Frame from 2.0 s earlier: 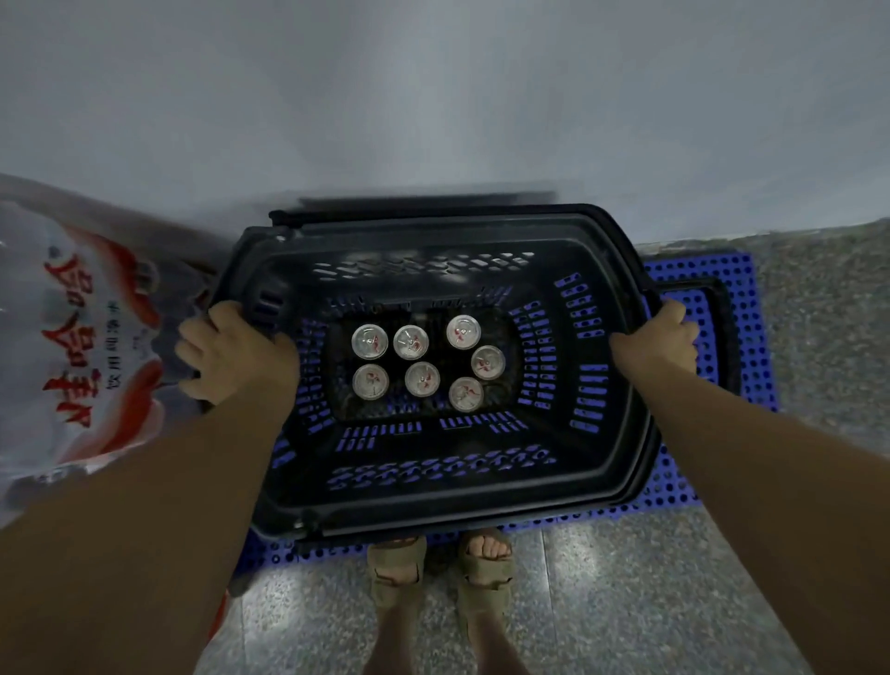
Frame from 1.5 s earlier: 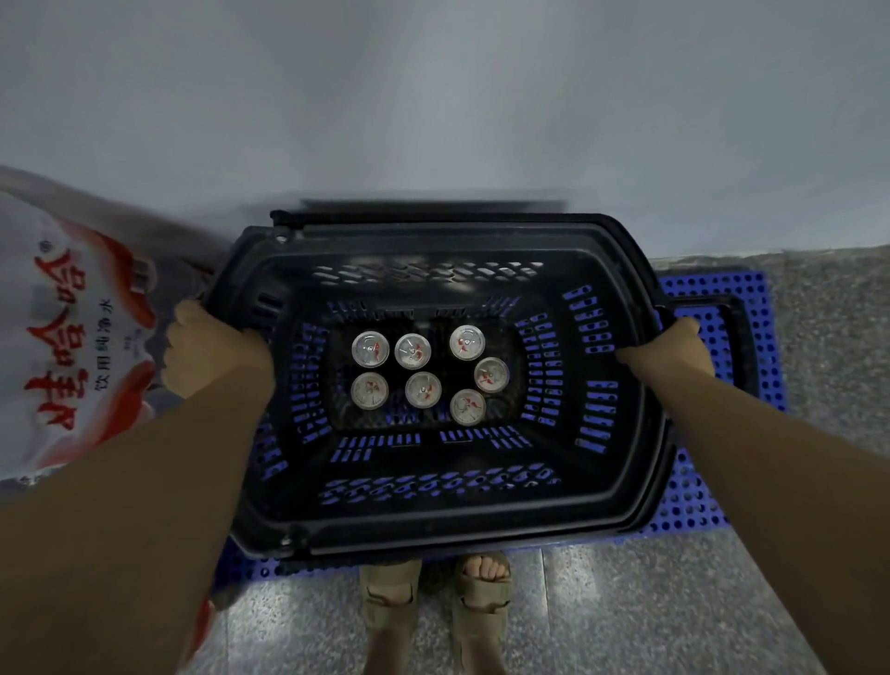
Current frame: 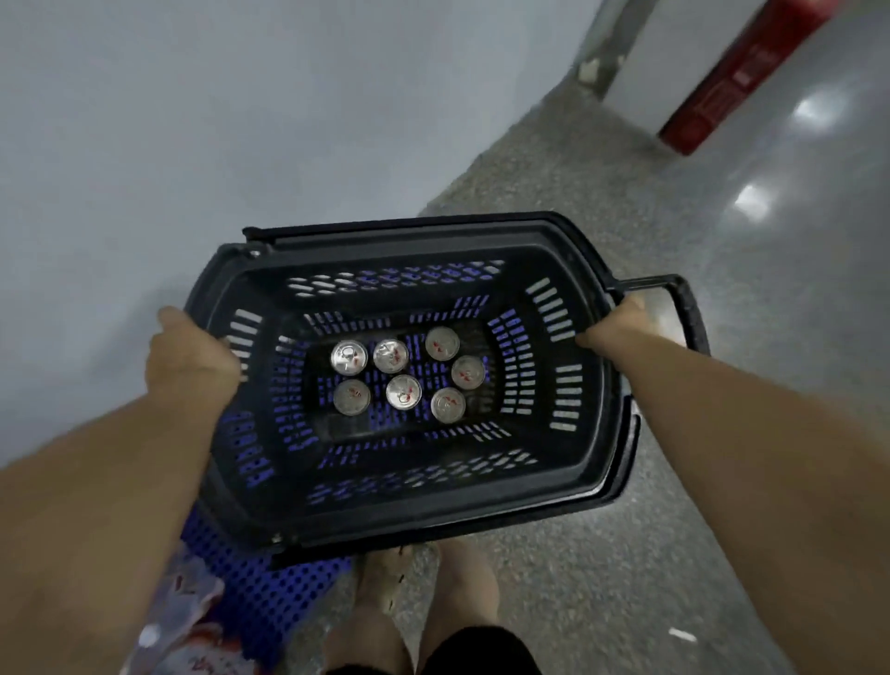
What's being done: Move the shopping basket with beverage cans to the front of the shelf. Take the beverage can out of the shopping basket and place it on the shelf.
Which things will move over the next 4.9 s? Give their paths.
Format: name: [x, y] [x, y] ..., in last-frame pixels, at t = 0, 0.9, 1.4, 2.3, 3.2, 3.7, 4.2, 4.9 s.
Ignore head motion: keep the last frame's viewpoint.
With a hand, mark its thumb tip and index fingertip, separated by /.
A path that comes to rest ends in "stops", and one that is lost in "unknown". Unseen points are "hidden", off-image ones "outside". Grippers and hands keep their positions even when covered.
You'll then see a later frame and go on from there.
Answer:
black shopping basket: [410, 383] outside outside outside outside outside outside outside
gold Red Bull can: [352, 398] [352, 398] [352, 398] [352, 398] [352, 398] [352, 398] [352, 398] outside
left hand: [221, 342]/[180, 328] [889, 570]/[873, 516] outside outside outside outside outside outside
right hand: [582, 335]/[619, 309] outside outside outside outside outside outside outside

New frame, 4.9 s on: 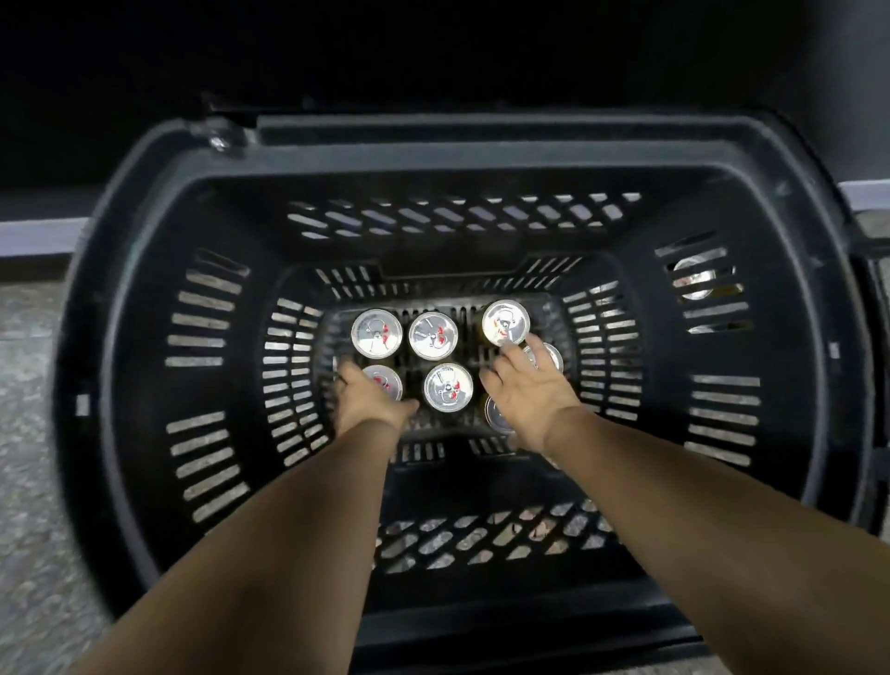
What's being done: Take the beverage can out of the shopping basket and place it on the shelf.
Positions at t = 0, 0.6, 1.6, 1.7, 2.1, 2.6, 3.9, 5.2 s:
left hand: [417, 404]/[346, 367] [396, 408]/[349, 360] unknown
right hand: [513, 425]/[484, 362] [525, 438]/[505, 373] unknown

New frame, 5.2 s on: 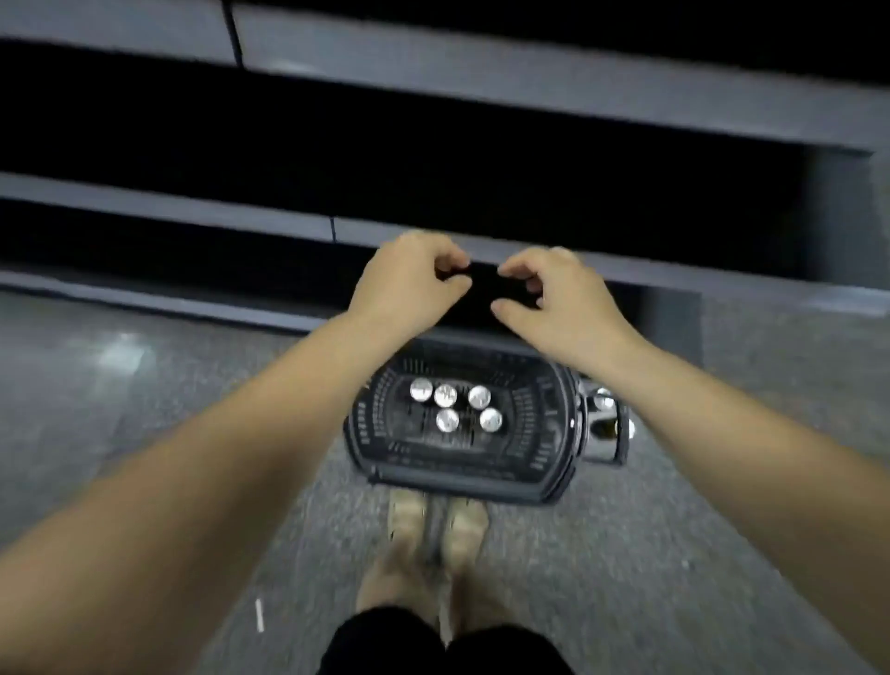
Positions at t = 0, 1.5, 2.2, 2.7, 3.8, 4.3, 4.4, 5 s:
gold Red Bull can: [421, 390] [426, 392] [436, 395] [545, 200] hidden hidden hidden hidden
gold Red Bull can: [446, 420] [441, 423] [471, 403] [699, 233] hidden hidden hidden hidden
left hand: [469, 274]/[468, 256] [424, 413]/[427, 380] [437, 408]/[441, 376] [566, 252]/[580, 120] unknown
right hand: [489, 301]/[493, 264] [452, 436]/[436, 409] [471, 418]/[467, 377] [608, 301]/[605, 133] unknown

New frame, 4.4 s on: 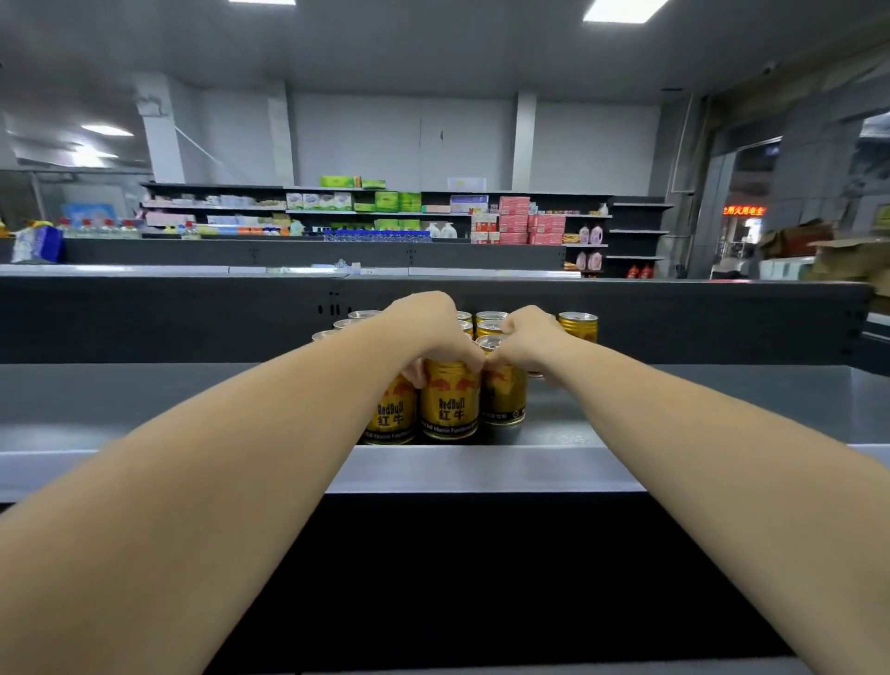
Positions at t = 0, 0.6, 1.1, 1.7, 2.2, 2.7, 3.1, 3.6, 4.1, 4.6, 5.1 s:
left hand: [481, 367]/[450, 354] [474, 369]/[460, 353] [488, 364]/[451, 344] [491, 375]/[449, 361] outside outside outside outside outside outside outside
right hand: [475, 359]/[501, 353] [497, 360]/[479, 335] [489, 364]/[479, 330] [481, 379]/[477, 330] outside outside outside outside outside outside outside

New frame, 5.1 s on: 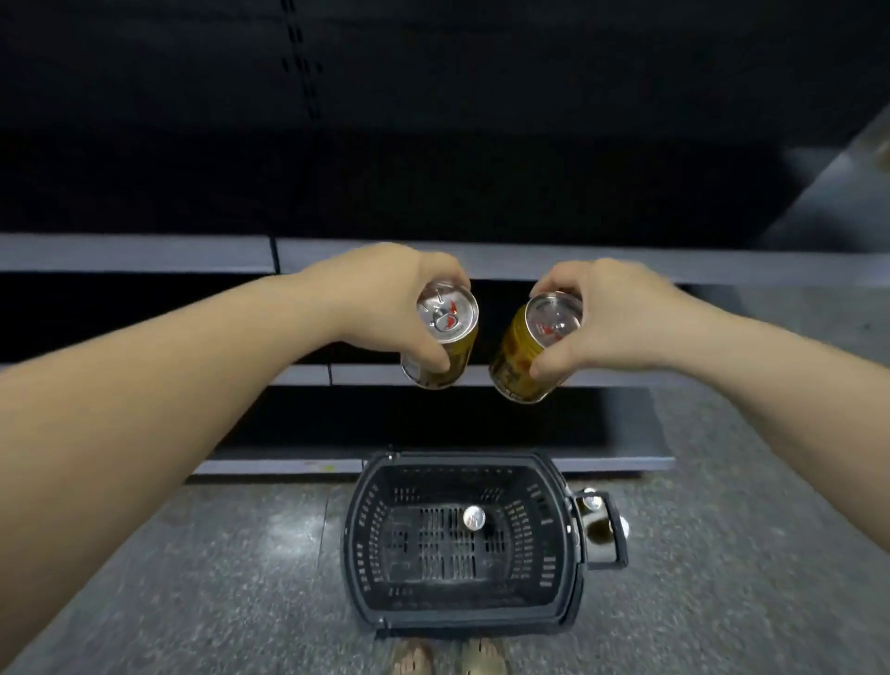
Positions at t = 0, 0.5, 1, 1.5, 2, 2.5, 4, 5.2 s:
gold Red Bull can: [442, 331] outside outside outside outside outside hidden hidden
gold Red Bull can: [537, 345] outside outside outside outside outside hidden hidden
left hand: [451, 367]/[474, 291] outside outside outside outside outside [485, 370]/[504, 347] [447, 538]/[443, 527]
right hand: [524, 377]/[521, 301] outside outside outside outside outside [518, 386]/[493, 354] [474, 525]/[468, 501]

